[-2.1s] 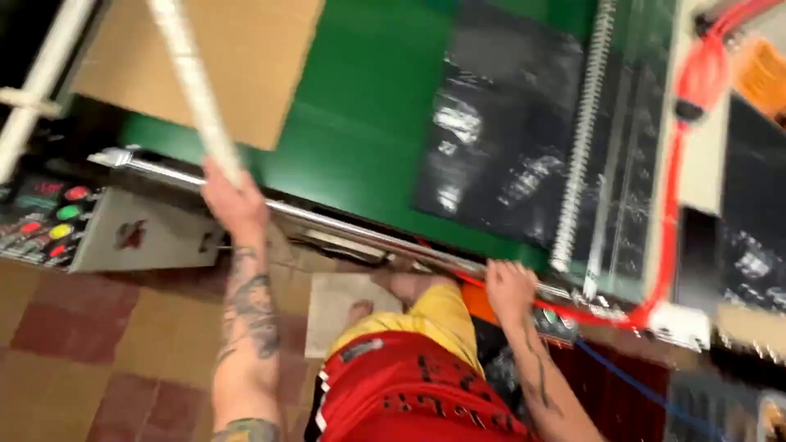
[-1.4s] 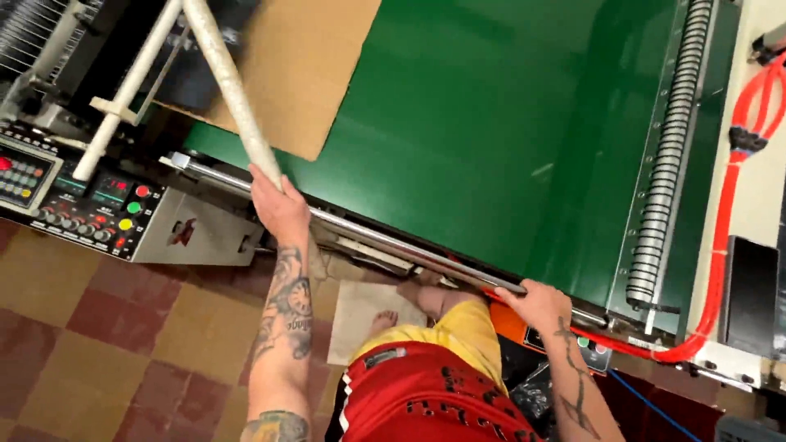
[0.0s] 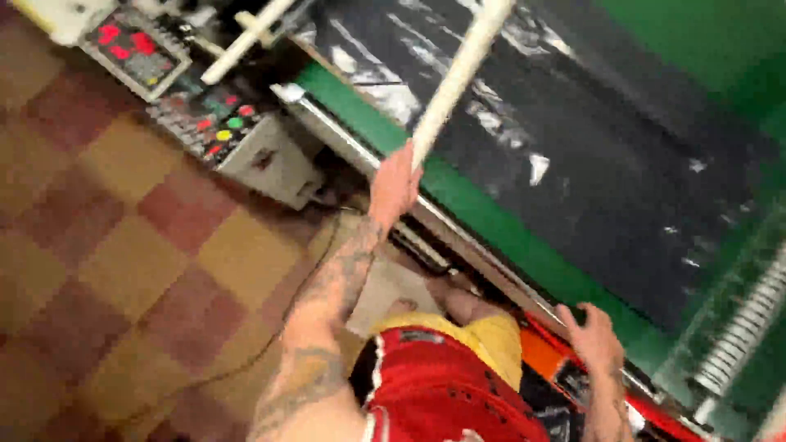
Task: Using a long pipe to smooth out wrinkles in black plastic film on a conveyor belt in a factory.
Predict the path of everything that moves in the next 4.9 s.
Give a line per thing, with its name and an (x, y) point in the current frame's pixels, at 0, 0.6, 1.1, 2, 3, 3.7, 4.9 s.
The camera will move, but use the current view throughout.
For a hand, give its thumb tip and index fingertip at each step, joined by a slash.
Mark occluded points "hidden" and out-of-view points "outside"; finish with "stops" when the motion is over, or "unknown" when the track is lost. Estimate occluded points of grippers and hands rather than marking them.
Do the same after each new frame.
long white pipe: (442, 104) (383, 80) (375, 56) (611, 272) (374, 73) (616, 257) (425, 99)
left hand: (420, 168)/(409, 140) (390, 137)/(369, 115) (379, 139)/(360, 116) (549, 295)/(568, 268) (383, 133)/(361, 112) (561, 292)/(571, 264) (418, 155)/(405, 129)
right hand: (561, 304)/(579, 306) (564, 289)/(589, 286) (565, 294)/(595, 288) (575, 300)/(592, 293) (570, 298)/(588, 296) (585, 299)/(592, 295) (574, 294)/(588, 292)

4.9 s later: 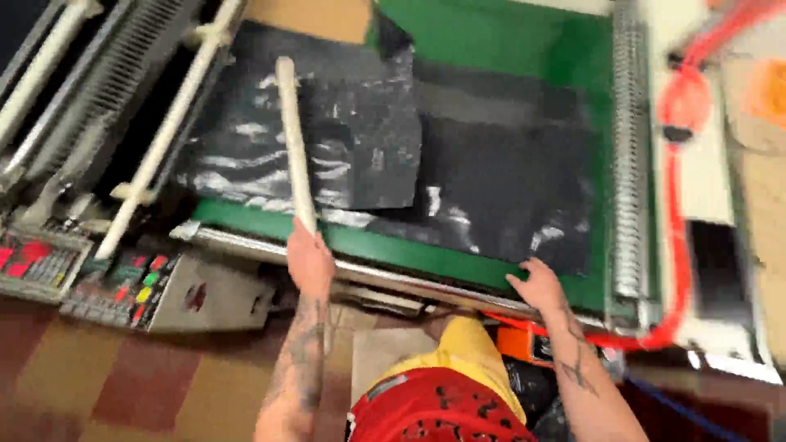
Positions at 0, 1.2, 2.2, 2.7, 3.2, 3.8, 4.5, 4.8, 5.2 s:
long white pipe: (300, 190) (256, 193) (524, 241) (363, 195) (231, 191) (506, 237) (297, 183) (225, 181) (310, 194)
left hand: (318, 234)/(296, 220) (286, 231)/(259, 223) (513, 287)/(505, 257) (357, 252)/(343, 232) (267, 230)/(238, 223) (480, 285)/(477, 255) (306, 238)/(287, 220) (255, 225)/(228, 217) (316, 241)/(301, 222)
right hand: (509, 275)/(521, 267) (509, 278)/(533, 263) (507, 284)/(524, 267) (518, 271)/(528, 269) (512, 280)/(527, 269) (513, 280)/(527, 269) (523, 280)/(528, 283) (520, 280)/(528, 299) (515, 285)/(526, 301)

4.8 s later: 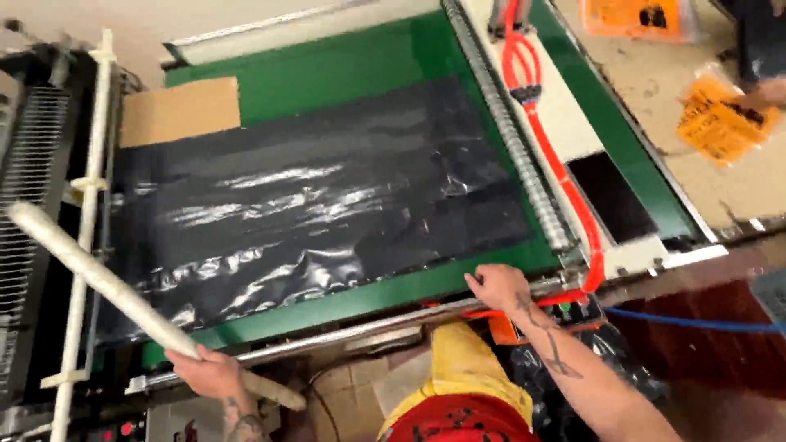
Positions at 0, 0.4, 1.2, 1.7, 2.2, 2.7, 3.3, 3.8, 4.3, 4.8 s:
long white pipe: (147, 319) (240, 289) (391, 256) (172, 316) (313, 278) (395, 256) (195, 305) (252, 286) (439, 220) (352, 252)
left hand: (198, 345)/(167, 352) (266, 330)/(242, 320) (396, 301)/(379, 282) (214, 347)/(183, 351) (335, 314)/(310, 302) (395, 307)/(381, 284) (247, 341)/(218, 346) (279, 324)/(254, 318) (446, 259)/(430, 236) (347, 319)/(333, 297)
right hand: (467, 273)/(482, 286) (466, 279)/(483, 287) (471, 276)/(481, 281) (463, 278)/(474, 255) (469, 288)/(487, 299) (478, 295)/(488, 301) (401, 221)/(404, 192) (443, 241)/(448, 235) (462, 287)/(476, 295) (442, 239)/(453, 224)

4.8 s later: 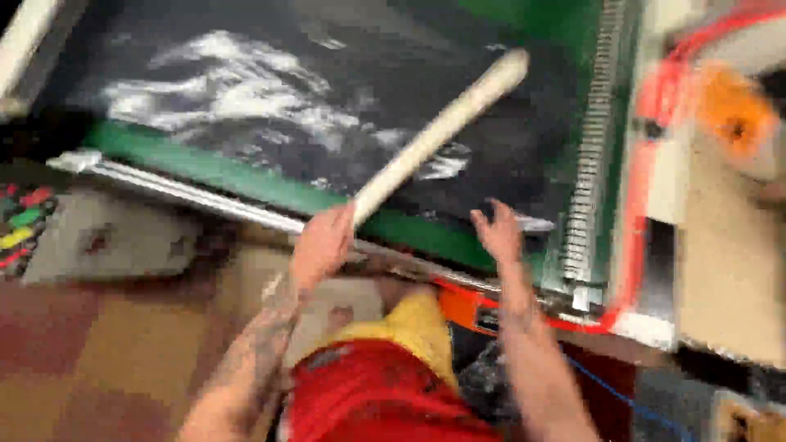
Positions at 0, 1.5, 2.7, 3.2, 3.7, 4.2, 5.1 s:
long white pipe: (395, 172) (341, 173) (205, 105) (207, 94) (210, 95) (317, 145) (472, 216)
left hand: (352, 231)/(352, 202) (322, 228)/(313, 201) (237, 191)/(202, 175) (238, 195)/(208, 178) (231, 189)/(200, 172) unknown
right hand: (475, 212)/(491, 203) (517, 203)/(508, 214) (462, 269)/(471, 287) (462, 268)/(472, 291) (418, 367)/(416, 354) (490, 266)/(500, 252) (457, 259)/(466, 270)

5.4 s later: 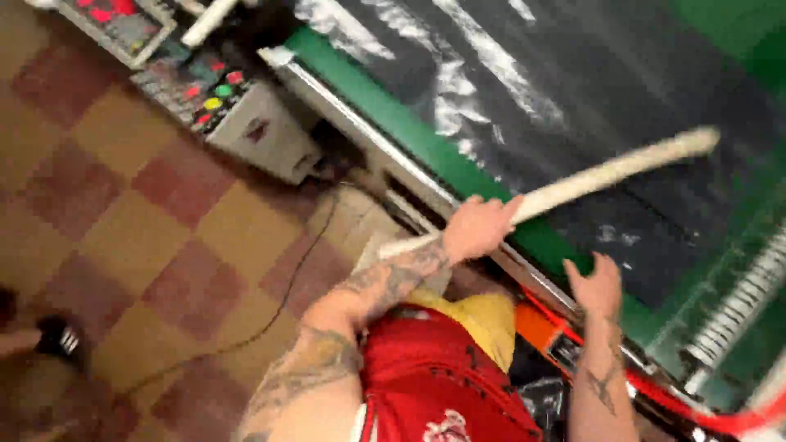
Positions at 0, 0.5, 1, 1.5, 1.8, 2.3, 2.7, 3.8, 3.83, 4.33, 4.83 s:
long white pipe: (553, 196) (362, 38) (366, 43) (369, 19) (398, 62) (597, 237) (508, 132) (562, 206) (582, 221) (515, 114) (346, 42)
left hand: (512, 227)/(520, 195) (367, 85)/(347, 62) (370, 91)/(345, 74) (365, 91)/(348, 72) (393, 118)/(380, 90) (563, 269)/(573, 238) (469, 180)/(468, 151) (537, 240)/(533, 210) (551, 253)/(551, 227) (465, 185)/(462, 150) (366, 94)/(337, 74)
right hand: (569, 260)/(596, 251) (573, 253)/(592, 248) (564, 258)/(587, 249) (562, 257)/(580, 250) (563, 254)/(579, 247) (565, 264)/(582, 256) (582, 255)/(596, 251) (568, 260)/(589, 252) (567, 259)/(589, 253) (588, 260)/(599, 261) (572, 261)/(595, 254)

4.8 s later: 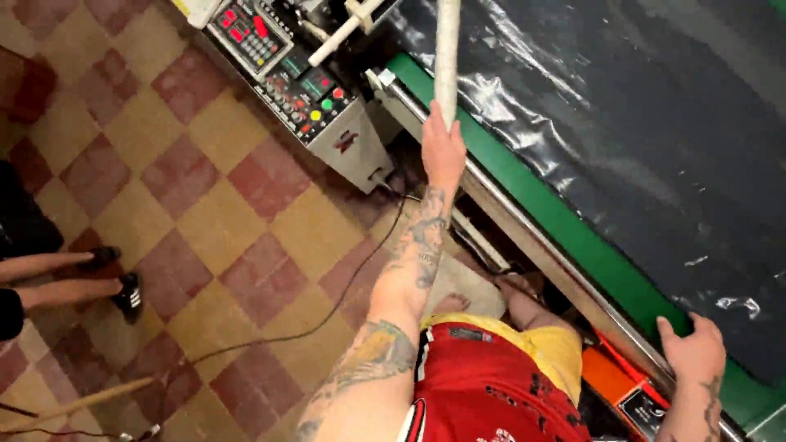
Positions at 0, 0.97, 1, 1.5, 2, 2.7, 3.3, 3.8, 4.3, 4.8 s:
long white pipe: (446, 71) (708, 300) (704, 300) hidden hidden (683, 277) (513, 84) (511, 92) (729, 297) (584, 137)
left hand: (458, 121)/(432, 100) (653, 328)/(668, 292) (651, 327)/(664, 292) unknown
right hand: (662, 317)/(690, 314) (668, 333)/(662, 339) (668, 334)/(660, 341) (656, 334)/(647, 353) (650, 326)/(644, 343) outside (659, 325)/(652, 355) (672, 331)/(656, 352) (670, 331)/(655, 347) (646, 334)/(660, 366)

